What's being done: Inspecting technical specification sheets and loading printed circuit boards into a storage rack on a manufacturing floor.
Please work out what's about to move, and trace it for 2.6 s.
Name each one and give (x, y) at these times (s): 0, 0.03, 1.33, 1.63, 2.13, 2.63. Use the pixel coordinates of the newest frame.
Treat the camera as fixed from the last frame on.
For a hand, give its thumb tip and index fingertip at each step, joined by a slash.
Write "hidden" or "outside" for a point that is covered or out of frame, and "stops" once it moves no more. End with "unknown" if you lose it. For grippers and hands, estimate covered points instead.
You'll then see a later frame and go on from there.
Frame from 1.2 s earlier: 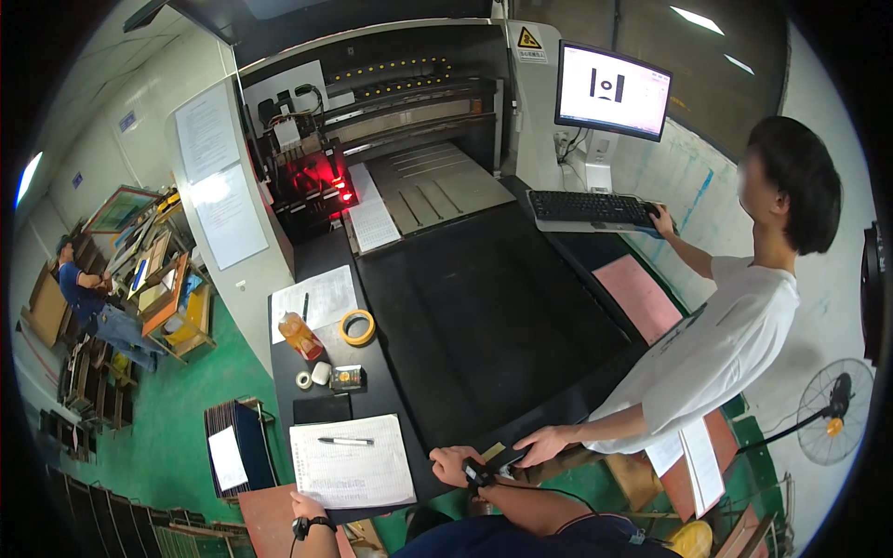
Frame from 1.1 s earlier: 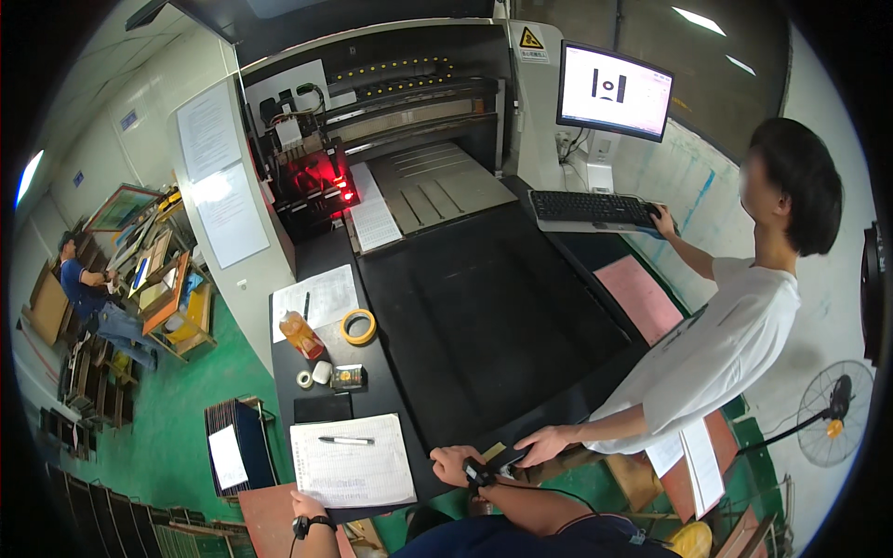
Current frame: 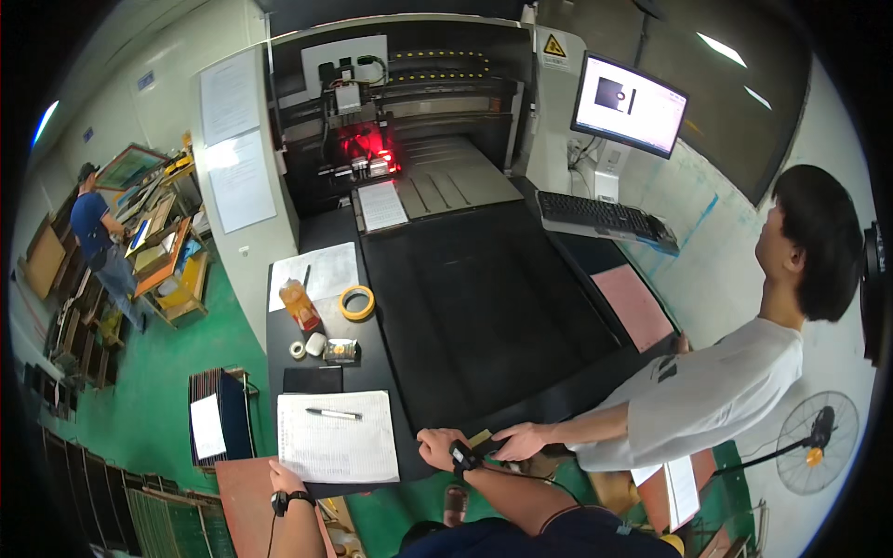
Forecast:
left hand: (270, 459)/(278, 466) (270, 457)/(279, 465) outside outside outside outside

